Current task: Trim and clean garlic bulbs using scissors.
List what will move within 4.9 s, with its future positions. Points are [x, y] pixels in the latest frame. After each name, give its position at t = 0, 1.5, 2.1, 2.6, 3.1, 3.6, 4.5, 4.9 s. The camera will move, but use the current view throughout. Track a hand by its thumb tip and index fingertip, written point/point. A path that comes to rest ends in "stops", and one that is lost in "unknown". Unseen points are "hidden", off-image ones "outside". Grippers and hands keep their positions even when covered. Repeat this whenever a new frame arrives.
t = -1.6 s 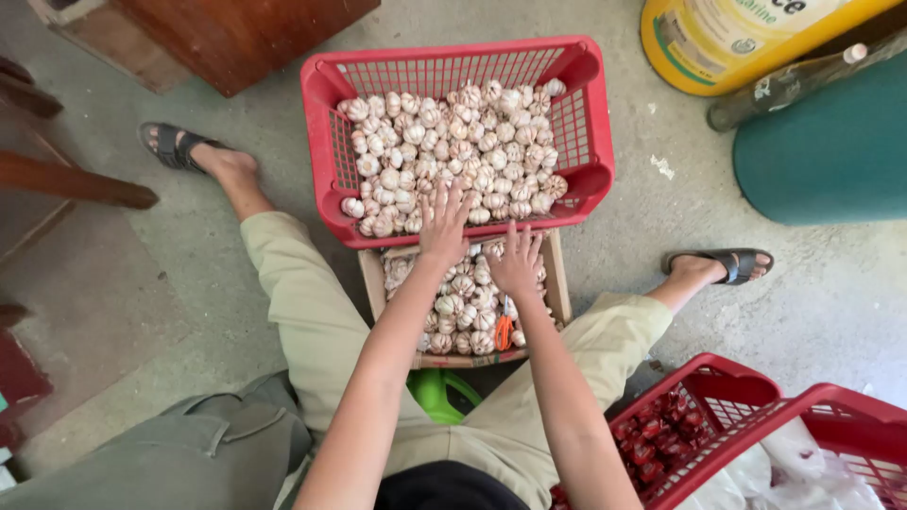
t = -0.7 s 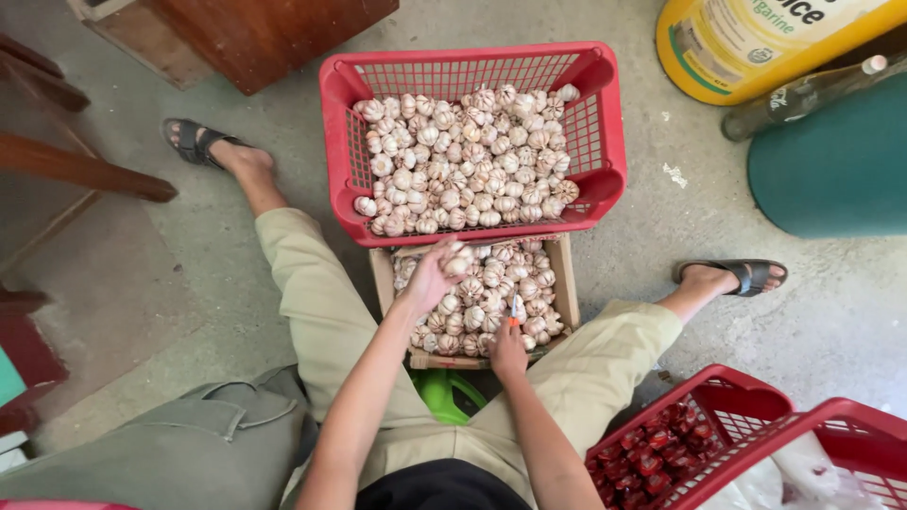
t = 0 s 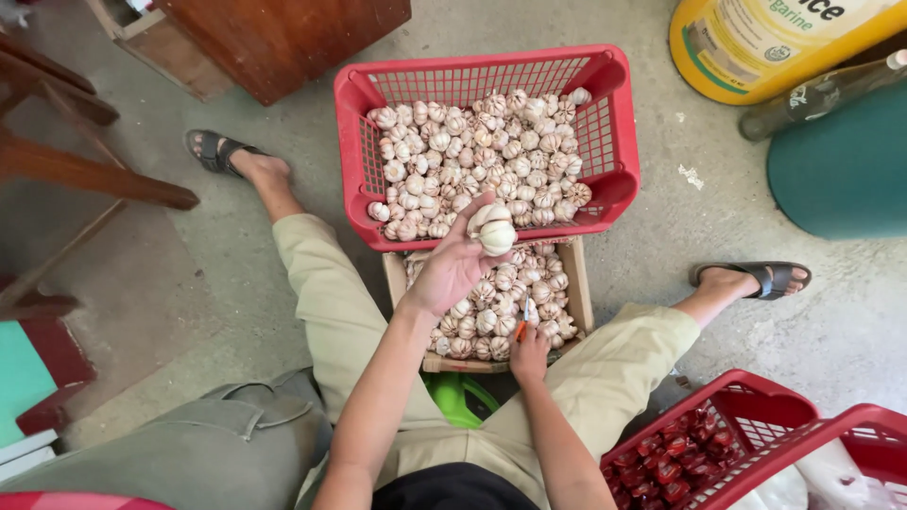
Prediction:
orange-handled scissors: [524, 323] [513, 316] [506, 312] [503, 305] [508, 307] [500, 305] [491, 328] [483, 323]
garlic bulb: [492, 229] [473, 238] [481, 244] [477, 244] [481, 247] [471, 249] [463, 259] [464, 269]
left hand: [479, 246]/[488, 195] [465, 242]/[477, 211] [483, 252]/[489, 224] [470, 245]/[482, 224] [476, 248]/[487, 228] [473, 248]/[480, 232] [450, 251]/[470, 228] [457, 267]/[472, 253]
right hand: [511, 335]/[532, 321] [491, 328]/[524, 287] [503, 321]/[519, 291] [494, 318]/[514, 285] [497, 316]/[517, 286] [499, 319]/[515, 289] [478, 333]/[502, 304] [475, 329]/[495, 299]

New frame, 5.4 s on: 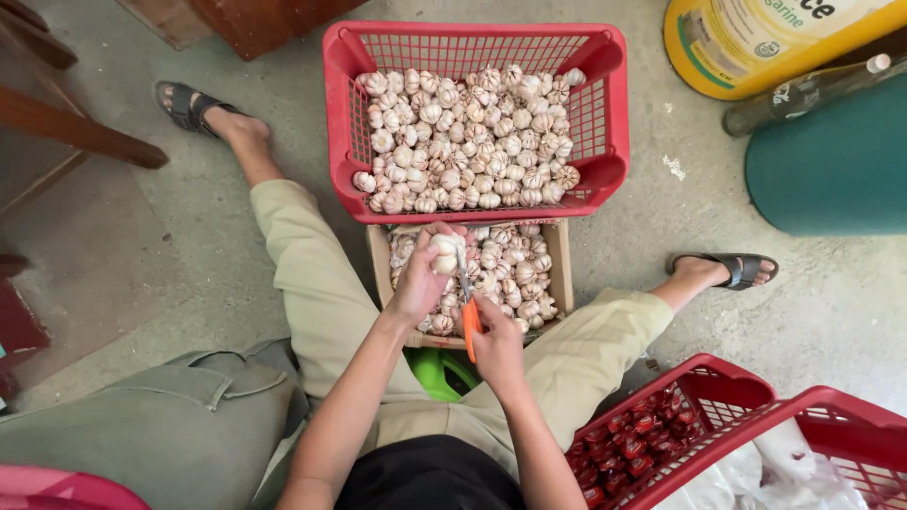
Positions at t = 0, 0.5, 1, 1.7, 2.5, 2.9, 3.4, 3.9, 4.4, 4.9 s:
orange-handled scissors: [469, 309] [465, 311] [473, 298] [481, 300] [479, 317] [516, 329] [498, 320] [487, 314] [486, 312] [483, 335]
garlic bulb: [445, 254] [449, 248] [454, 248] [457, 256] [427, 287] [447, 328] [451, 329] [456, 321] [450, 327] [465, 329]
left hand: [437, 247]/[448, 233] [433, 234]/[446, 224] [440, 236]/[454, 228] [444, 241]/[458, 234] [418, 269]/[428, 271] [454, 310]/[457, 311] [457, 310]/[460, 321] [465, 304]/[465, 317] [455, 314]/[455, 312] [463, 315]/[469, 320]
right hand: [454, 314]/[471, 293] [462, 313]/[480, 291] [468, 306]/[485, 284] [470, 303]/[492, 290] [470, 314]/[481, 307] [507, 319]/[505, 318] [492, 315]/[488, 318] [479, 306]/[480, 304] [478, 303]/[480, 303] [476, 328]/[478, 324]

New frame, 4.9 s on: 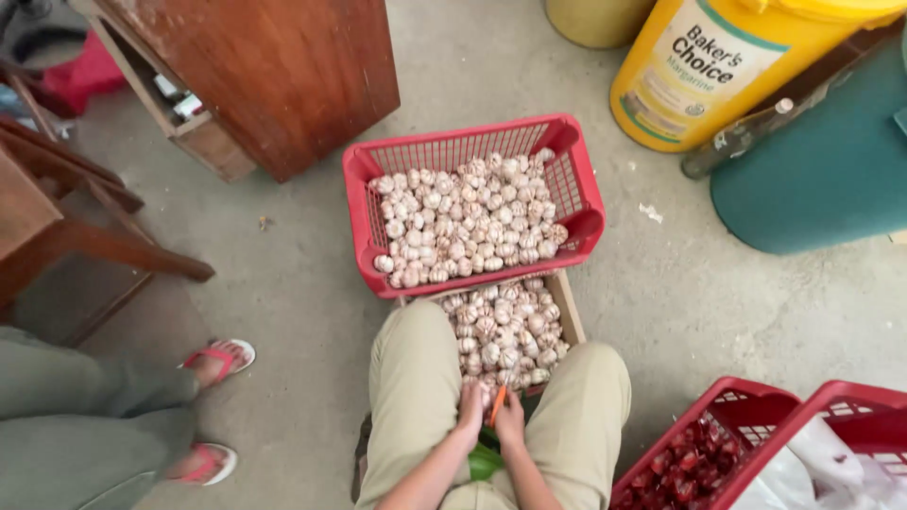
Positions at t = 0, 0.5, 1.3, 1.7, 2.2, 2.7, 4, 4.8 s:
orange-handled scissors: [500, 397] [486, 387] [474, 377] [472, 377] [479, 385] [480, 387] [474, 393] [477, 396]
garlic bulb: [482, 392] [467, 379] [453, 339] [449, 341] [447, 341] [457, 347] [450, 346] [457, 356]
left hand: [478, 379]/[484, 384] [474, 377]/[469, 369] [439, 329]/[450, 320] [440, 335]/[446, 321] [436, 333]/[440, 322] [448, 329]/[454, 327] [441, 334]/[448, 332] [451, 339]/[456, 337]
right hand: [491, 390]/[494, 387] [478, 392]/[482, 372] [470, 387]/[480, 356] [467, 383]/[478, 357] [470, 395]/[477, 367] [474, 395]/[484, 381] stops

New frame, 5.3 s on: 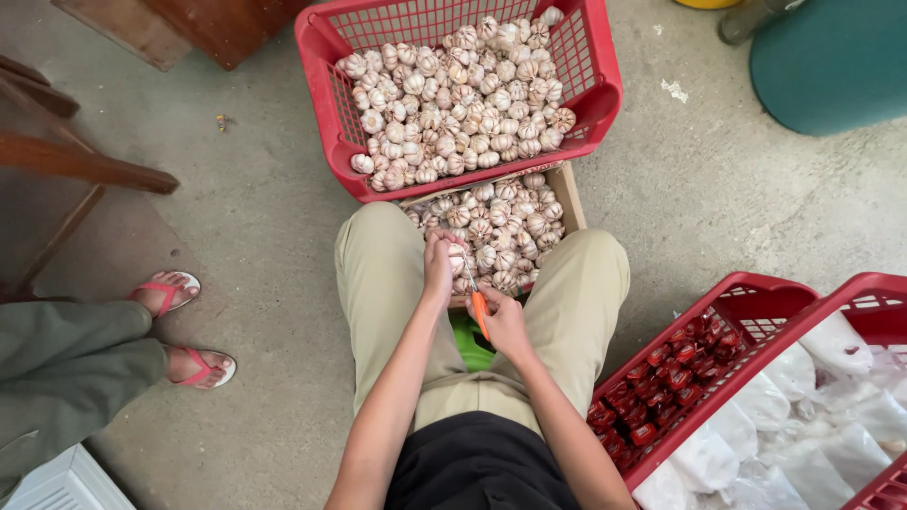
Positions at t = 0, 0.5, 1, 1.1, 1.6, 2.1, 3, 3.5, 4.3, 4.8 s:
orange-handled scissors: [478, 299] [479, 297] [501, 301] [501, 298] [536, 173] [551, 180] [501, 207] [513, 212] [510, 220] [511, 220]
garlic bulb: [453, 258] [458, 256] [422, 286] [424, 288] [499, 135] [498, 186] [469, 190] [486, 178] stops
left hand: [446, 242]/[451, 239] [447, 238]/[454, 237] [409, 264]/[415, 261] [411, 265]/[416, 263] [470, 101]/[491, 87] [491, 142]/[506, 139] [459, 169]/[467, 167] [468, 160]/[485, 153] [474, 172]/[489, 151] [476, 182]/[481, 154]
right hand: [467, 305]/[478, 286] [469, 302]/[475, 286] [488, 299]/[491, 282] [487, 298]/[489, 281] [528, 185]/[543, 147] [548, 171]/[562, 146] [504, 214]/[506, 189] [509, 218]/[519, 197] [509, 220]/[519, 207] [499, 224]/[514, 207]

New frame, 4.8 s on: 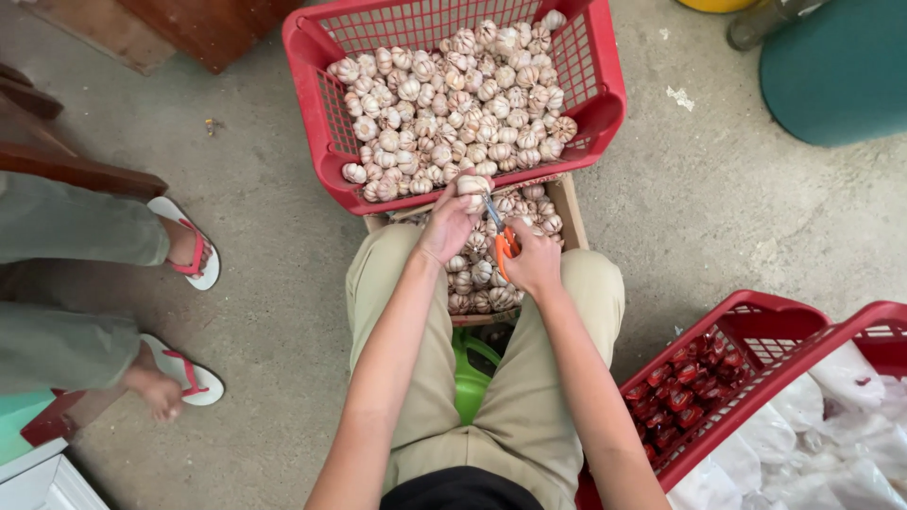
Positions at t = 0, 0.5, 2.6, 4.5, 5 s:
left hand: [466, 199]/[472, 169] [479, 213]/[478, 181] [395, 418]/[391, 406] [309, 401]/[297, 399] [316, 382]/[307, 380]
right hand: [490, 242]/[506, 224] [490, 238]/[506, 219] [588, 384]/[602, 387] unknown

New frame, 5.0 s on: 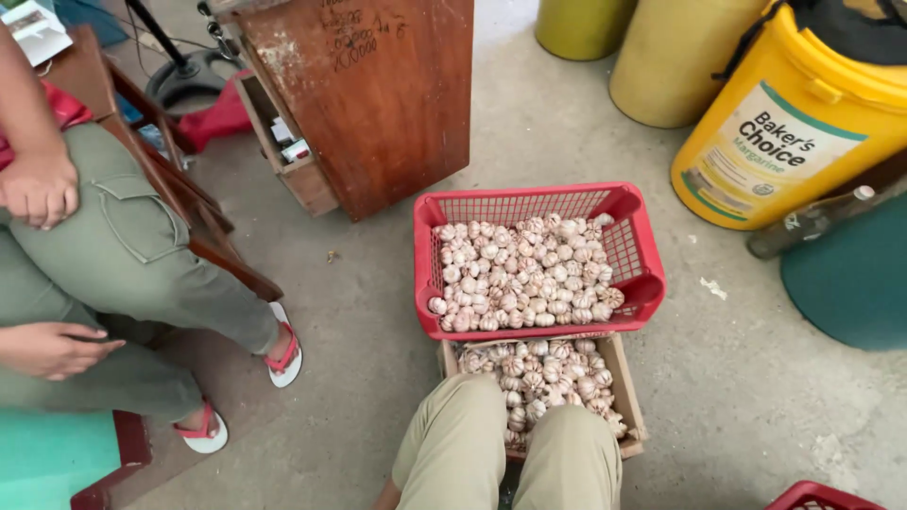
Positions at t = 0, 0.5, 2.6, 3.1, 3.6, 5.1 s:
orange-handled scissors: hidden hidden hidden hidden [639, 456] [653, 445]
garlic bulb: hidden hidden [365, 444] [364, 467] [451, 401] hidden
left hand: [359, 493]/[349, 491] [376, 472]/[368, 475] [359, 415]/[365, 421] [357, 437]/[364, 440] [446, 380]/[454, 379] [487, 410]/[461, 401]

